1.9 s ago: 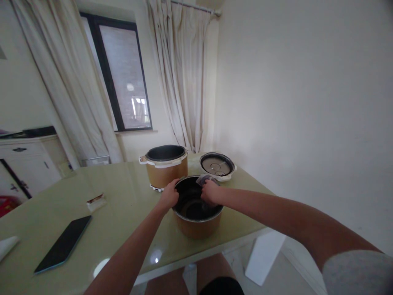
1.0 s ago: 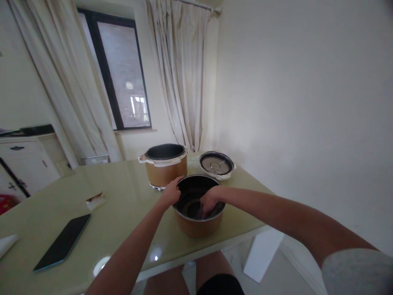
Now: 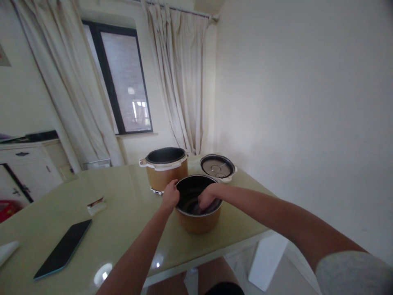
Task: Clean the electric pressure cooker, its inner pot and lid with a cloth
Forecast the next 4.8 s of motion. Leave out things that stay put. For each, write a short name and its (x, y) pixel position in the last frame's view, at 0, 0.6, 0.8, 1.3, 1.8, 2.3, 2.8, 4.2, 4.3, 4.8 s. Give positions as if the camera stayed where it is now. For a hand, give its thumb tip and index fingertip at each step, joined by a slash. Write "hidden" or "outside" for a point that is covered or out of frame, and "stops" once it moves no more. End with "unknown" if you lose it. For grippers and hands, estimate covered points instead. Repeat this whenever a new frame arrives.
copper-colored inner pot: (198, 205) (193, 201) (190, 202) (196, 199) (194, 196) (194, 197) (195, 196) (190, 196) (190, 195) (177, 199)
gray-purple cloth: (186, 190) (185, 197) (188, 200) (190, 198) (194, 194) (196, 200) (202, 190) (218, 194) (217, 194) (205, 199)
left hand: (175, 187)/(179, 179) (165, 183)/(172, 177) (161, 183)/(170, 178) (176, 184)/(179, 176) (181, 180)/(181, 184) (182, 182)/(180, 184) (190, 186)/(187, 189) (198, 203)/(187, 206) (196, 202)/(185, 204) (166, 208)/(164, 205)

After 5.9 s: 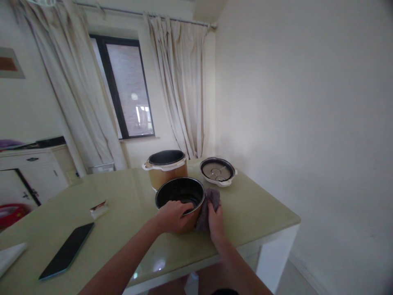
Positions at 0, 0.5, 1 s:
copper-colored inner pot: (180, 205) (179, 208) (187, 209)
left hand: (191, 215)/(190, 215) (198, 218)/(194, 217) (198, 221)/(193, 221)
right hand: (209, 200)/(211, 196) (209, 200)/(209, 196) (213, 190)/(210, 190)

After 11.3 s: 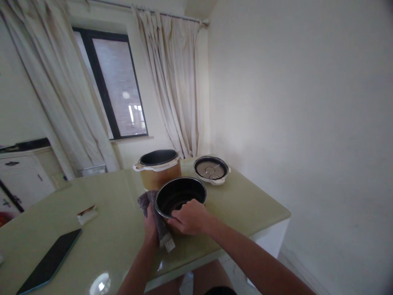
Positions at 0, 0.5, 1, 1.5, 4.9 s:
copper-colored inner pot: (181, 205) (190, 200) (187, 202) (183, 201) (179, 205)
gray-purple cloth: (156, 217) (162, 219) (168, 221) (157, 215) (152, 213)
right hand: (169, 222)/(179, 220) (168, 205)/(170, 199) (184, 209)/(194, 212) (160, 208)/(172, 212) (175, 220)/(187, 216)

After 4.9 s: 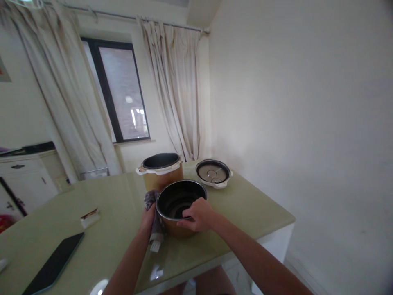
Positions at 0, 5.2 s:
copper-colored inner pot: (181, 208) (187, 203)
gray-purple cloth: (154, 216) (170, 224)
left hand: (156, 201)/(154, 203) (162, 211)/(154, 211)
right hand: (178, 224)/(189, 220) (186, 206)/(188, 191)

